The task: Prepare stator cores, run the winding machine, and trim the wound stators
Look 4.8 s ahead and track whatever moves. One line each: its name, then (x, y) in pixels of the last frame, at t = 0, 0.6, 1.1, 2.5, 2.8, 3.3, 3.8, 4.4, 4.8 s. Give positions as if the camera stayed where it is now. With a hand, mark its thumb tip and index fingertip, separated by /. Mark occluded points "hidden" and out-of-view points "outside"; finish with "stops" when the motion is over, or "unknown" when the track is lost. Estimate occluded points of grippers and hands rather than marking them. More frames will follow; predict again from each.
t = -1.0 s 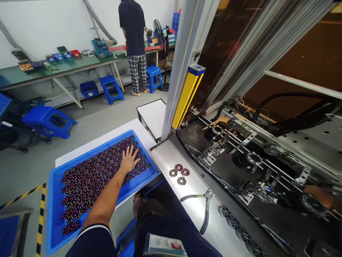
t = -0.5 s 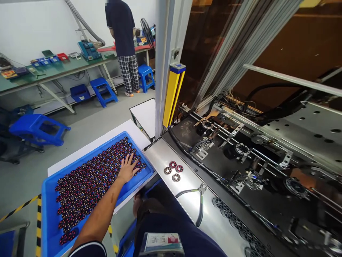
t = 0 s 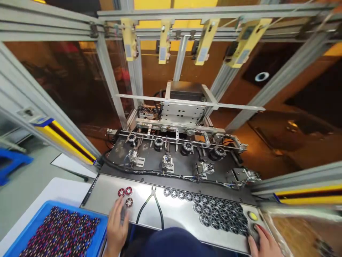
left hand: (126, 212)/(123, 199) (151, 207)/(149, 196) (147, 199)/(146, 197) (147, 200)/(147, 197) (147, 200)/(148, 198) (131, 212)/(130, 205) (97, 200)/(95, 193) (131, 145)/(134, 138) (130, 148)/(133, 139)

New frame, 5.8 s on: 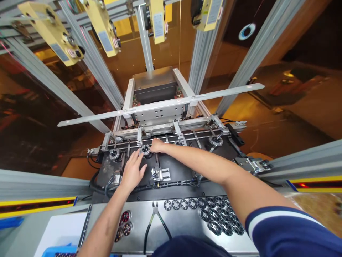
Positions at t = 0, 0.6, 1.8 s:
left hand: (144, 163)/(144, 153) (146, 166)/(148, 151) (184, 159)/(183, 147)
right hand: (147, 148)/(150, 145) (144, 145)/(147, 144) (178, 136)/(179, 133)

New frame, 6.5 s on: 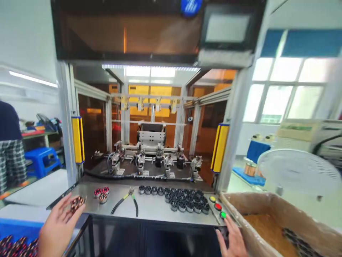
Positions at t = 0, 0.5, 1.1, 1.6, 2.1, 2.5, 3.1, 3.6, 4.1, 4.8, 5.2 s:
copper-wound stator: (77, 204) outside outside outside outside outside outside outside outside outside outside
left hand: (84, 203)/(73, 193) outside outside outside outside outside outside outside outside outside outside
right hand: (219, 232)/(224, 214) (209, 245)/(206, 226) outside outside outside outside outside outside outside outside outside

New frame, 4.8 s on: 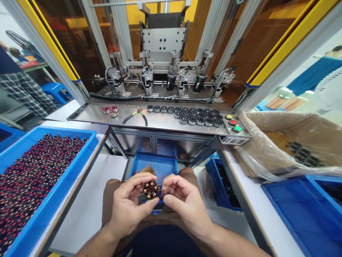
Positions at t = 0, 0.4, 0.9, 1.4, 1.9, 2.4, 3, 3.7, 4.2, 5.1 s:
copper-wound stator: (151, 190) (152, 193) (151, 198) (152, 196) (156, 200) (159, 196) (157, 193) (162, 184) (164, 196) (163, 190)
left hand: (157, 197)/(152, 178) (158, 199)/(154, 182) (154, 203)/(156, 185) (156, 198)/(155, 182) (162, 210)/(163, 190) (167, 207)/(160, 182) (165, 211)/(157, 173) (155, 202)/(159, 178) (154, 201)/(163, 190) (165, 204)/(158, 182)
right hand: (162, 193)/(164, 188) (163, 190)/(165, 196) (166, 198)/(165, 197) (165, 204)/(163, 210) (162, 218)/(156, 206) (172, 201)/(167, 201) (170, 192)/(166, 199) (177, 183)/(174, 193) (176, 194)/(173, 200) (174, 184)/(173, 197)

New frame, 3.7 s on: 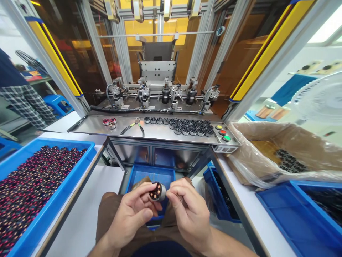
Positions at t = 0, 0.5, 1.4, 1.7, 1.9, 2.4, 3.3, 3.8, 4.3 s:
copper-wound stator: (157, 192) (159, 203) (159, 198) (158, 198) (157, 197) (156, 210) (158, 196) (152, 206) (144, 217)
left hand: (151, 210)/(155, 187) (149, 208)/(159, 198) (161, 213)/(154, 190) (158, 206)/(153, 191) (156, 206)/(152, 191) (143, 202)/(152, 190) (159, 216)/(153, 194) unknown
right hand: (171, 191)/(168, 200) (170, 201)/(167, 206) (169, 191)/(168, 204) (162, 190)/(163, 203) (161, 190)/(162, 203) (167, 203)/(162, 208) (167, 198)/(162, 202) unknown

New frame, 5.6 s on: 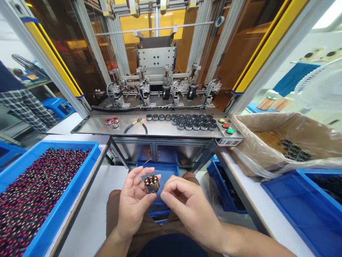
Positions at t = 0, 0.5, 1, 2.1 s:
copper-wound stator: (151, 184) (156, 190) (168, 189) (164, 190)
left hand: (155, 192)/(140, 167) (156, 201)/(151, 186) (164, 197)/(157, 175) (166, 197)/(170, 182)
right hand: (160, 188)/(166, 201) (166, 185)/(152, 194) (169, 192)/(170, 182) (174, 197)/(172, 183)

